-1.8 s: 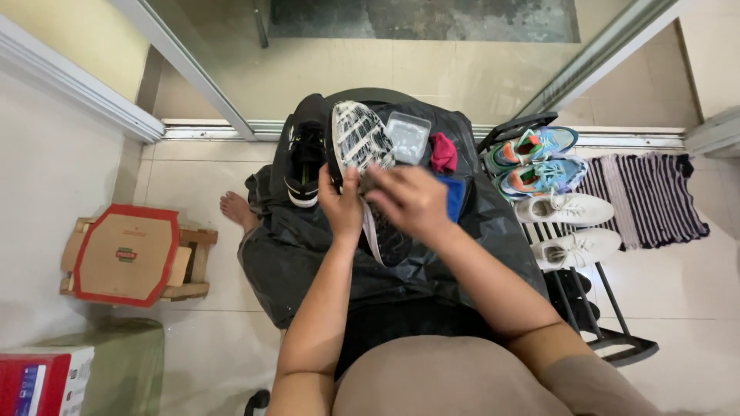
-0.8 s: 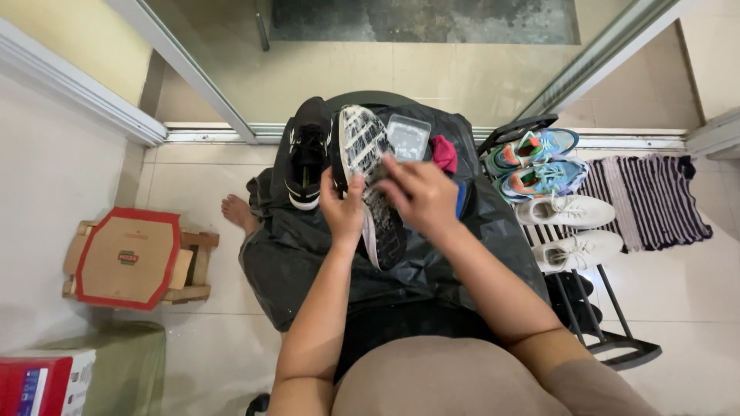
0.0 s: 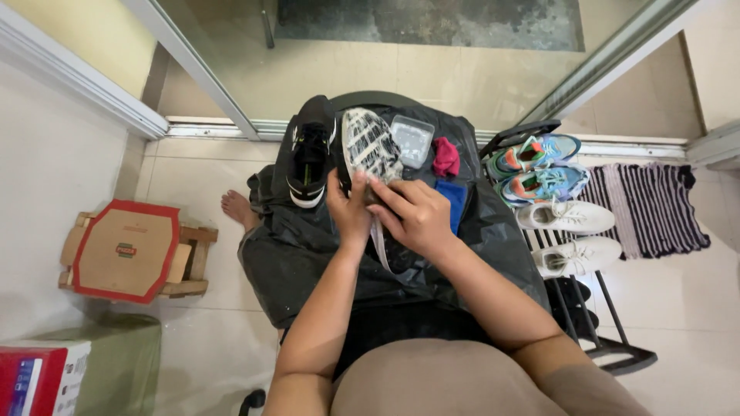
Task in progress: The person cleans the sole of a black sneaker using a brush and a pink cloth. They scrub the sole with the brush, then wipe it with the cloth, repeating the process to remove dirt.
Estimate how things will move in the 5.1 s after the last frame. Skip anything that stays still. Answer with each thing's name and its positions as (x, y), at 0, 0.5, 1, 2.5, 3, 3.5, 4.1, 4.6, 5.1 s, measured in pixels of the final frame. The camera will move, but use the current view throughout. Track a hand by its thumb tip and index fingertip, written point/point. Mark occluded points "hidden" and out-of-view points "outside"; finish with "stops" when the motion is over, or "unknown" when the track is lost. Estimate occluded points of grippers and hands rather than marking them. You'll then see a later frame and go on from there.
black sneaker with white midsole: (376, 183) (372, 190) (366, 181) (372, 198) (335, 173) (320, 169) (334, 173) (344, 181) (343, 172)
small dark scrubbing brush: (372, 194) (394, 167) (373, 204) (370, 189) (366, 213) (373, 201) (359, 198) (377, 172) (355, 202)
left hand: (363, 172)/(350, 164) (362, 173)/(350, 166) (340, 160)/(337, 156) (355, 156)/(351, 154) (300, 154)/(295, 154) (294, 169)/(279, 168) (317, 173)/(298, 173) (321, 175)/(305, 172) (320, 167)/(307, 164)
right hand: (371, 204)/(371, 184) (391, 175)/(395, 154) (373, 215)/(373, 194) (372, 198)/(370, 176) (368, 224)/(366, 203) (376, 208)/(375, 188) (361, 209)/(359, 188) (379, 177)/(378, 158) (356, 208)/(353, 189)

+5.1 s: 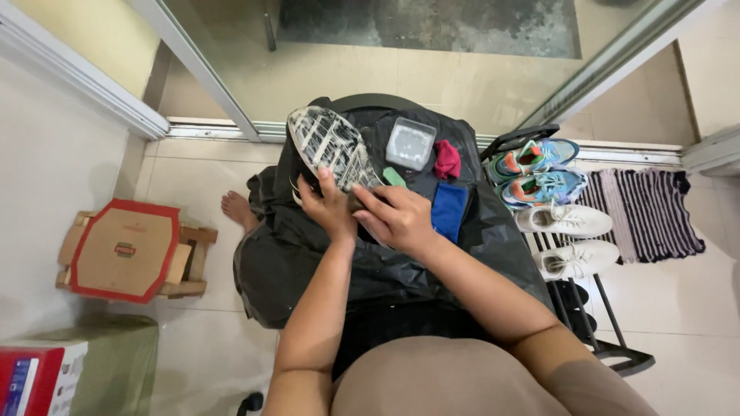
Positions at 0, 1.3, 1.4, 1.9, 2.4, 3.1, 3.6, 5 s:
black sneaker with white midsole: (345, 173) (352, 176) (358, 182) (343, 171) (332, 167) (328, 167) (317, 166) (316, 166)
small dark scrubbing brush: (357, 202) (361, 194) (382, 165) (376, 183) (369, 192) (384, 179) (370, 204) (364, 217)
left hand: (322, 168)/(309, 165) (331, 166)/(320, 159) (336, 169)/(323, 162) (315, 165)/(304, 164) (301, 164)/(298, 160) (296, 168)/(282, 167) (285, 165)/(275, 166) (282, 161)/(270, 164)
right hand: (358, 208)/(355, 189) (358, 203)/(358, 182) (382, 172)/(384, 150) (378, 191)/(382, 171) (373, 200)/(374, 182) (385, 186)/(386, 167) (374, 212)/(374, 195) (367, 224)/(364, 205)

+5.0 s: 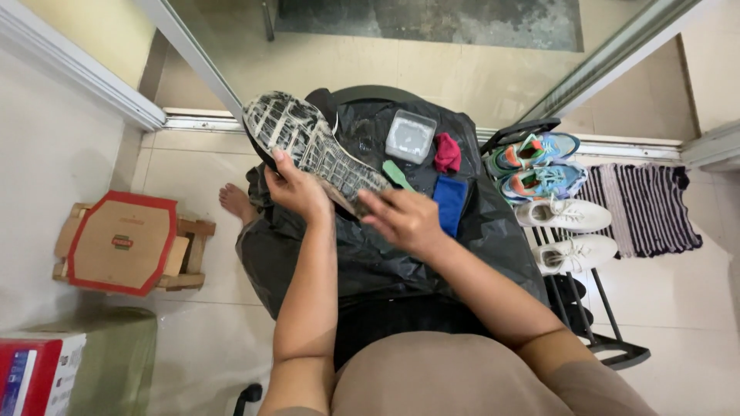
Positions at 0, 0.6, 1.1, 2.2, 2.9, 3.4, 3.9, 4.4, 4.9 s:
black sneaker with white midsole: (314, 156) (310, 155) (306, 158) (309, 162) (319, 159) (338, 164) (364, 180) (346, 171) (366, 177)
small dark scrubbing brush: (363, 208) (364, 208) (391, 170) (380, 194) (373, 192) (372, 182) (374, 171) (378, 184) (385, 167)
left hand: (279, 151)/(267, 153) (274, 154)/(265, 156) (265, 159)/(255, 162) (261, 166)/(263, 167) (292, 159)/(278, 160) (310, 164)/(302, 165) (344, 168)/(342, 166) (322, 159)/(316, 158) (344, 168)/(339, 166)
right hand: (366, 215)/(363, 195) (364, 214)/(363, 194) (394, 177)/(395, 158) (381, 203)/(384, 184) (374, 203)/(375, 183) (374, 192)/(375, 173) (376, 178)/(375, 158) (379, 193)/(381, 173) (385, 177)/(388, 157)

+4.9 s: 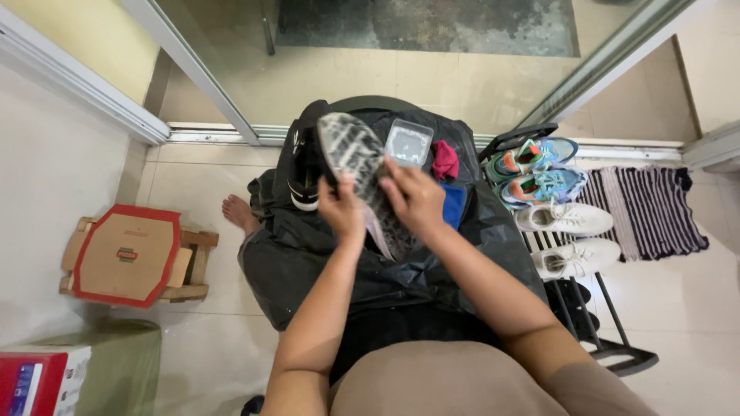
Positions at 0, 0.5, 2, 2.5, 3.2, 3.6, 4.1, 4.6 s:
black sneaker with white midsole: (365, 183) (372, 186) (329, 196) (336, 190) (353, 165) (362, 160) (362, 163) (354, 164)
small dark scrubbing brush: (384, 172) (391, 145) (395, 211) stops
green plastic brush: hidden hidden (393, 167) (405, 148) (395, 132) (372, 145) (376, 144) (360, 185)
left hand: (344, 174)/(338, 172) (348, 170)/(340, 164) (291, 174)/(307, 177) (303, 148)/(304, 173) (329, 146)/(326, 149) (339, 141)/(335, 137) (335, 147)/(330, 142) (324, 147)/(318, 143)
right hand: (383, 181)/(385, 162) (390, 153)/(395, 133) (408, 182)/(413, 183) (419, 164)/(412, 150) (417, 153)/(413, 143) (391, 168)/(387, 152) (396, 167)/(390, 150) (387, 193)/(376, 182)

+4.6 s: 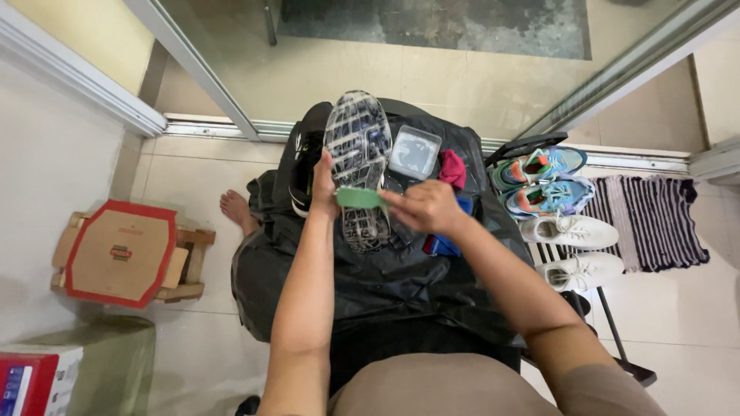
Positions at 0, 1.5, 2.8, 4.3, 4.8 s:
black sneaker with white midsole: (360, 171) (375, 188) (365, 180) (330, 166) (330, 177)
green plastic brush: (368, 199) (380, 177) (391, 201) (387, 239) (421, 154)
left hand: (329, 154)/(323, 148) (346, 152)/(367, 170) (326, 143)/(322, 152) (290, 122)/(300, 139) (272, 151)/(278, 164)
right hand: (395, 206)/(384, 195) (402, 188)/(395, 175) (405, 209)/(400, 200) (405, 235)/(395, 225) (421, 166)/(425, 158)

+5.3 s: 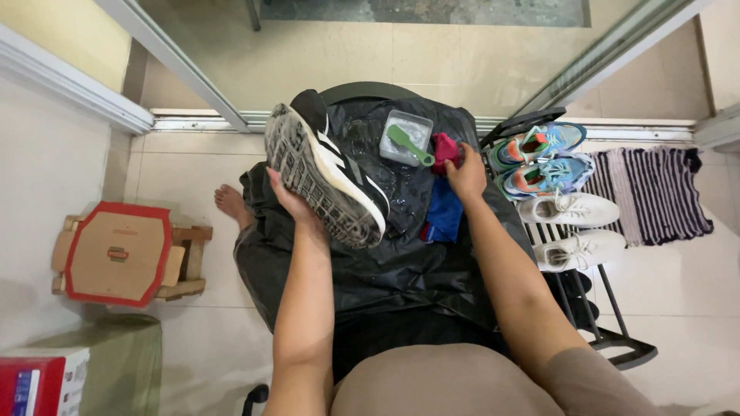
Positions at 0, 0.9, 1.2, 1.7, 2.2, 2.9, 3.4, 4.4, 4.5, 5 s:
black sneaker with white midsole: (327, 177) (324, 187) (359, 180) (358, 169) (329, 153) (320, 151) (334, 151) (348, 157) (344, 154) (337, 146)
pink cloth: (445, 151) (464, 153) (425, 117) (387, 113) (337, 174) (357, 233) (371, 188) (345, 195) (330, 196) (375, 234)
left hand: (268, 152)/(276, 147) (312, 167)/(295, 152) (339, 168)/(325, 148) (325, 161)/(317, 141) (312, 161)/(308, 145) (280, 151)/(305, 125) (280, 135)/(320, 105) (300, 135)/(326, 109) (298, 134)/(324, 108) (282, 140)/(309, 114)
right hand: (447, 159)/(462, 144) (475, 145)/(480, 135) (420, 112)/(421, 88) (397, 91)/(395, 87) (362, 153)/(359, 138) (376, 228)/(368, 212) (373, 163)/(366, 149) (361, 175)/(359, 165) (352, 177)/(350, 168) (400, 208)/(394, 200)

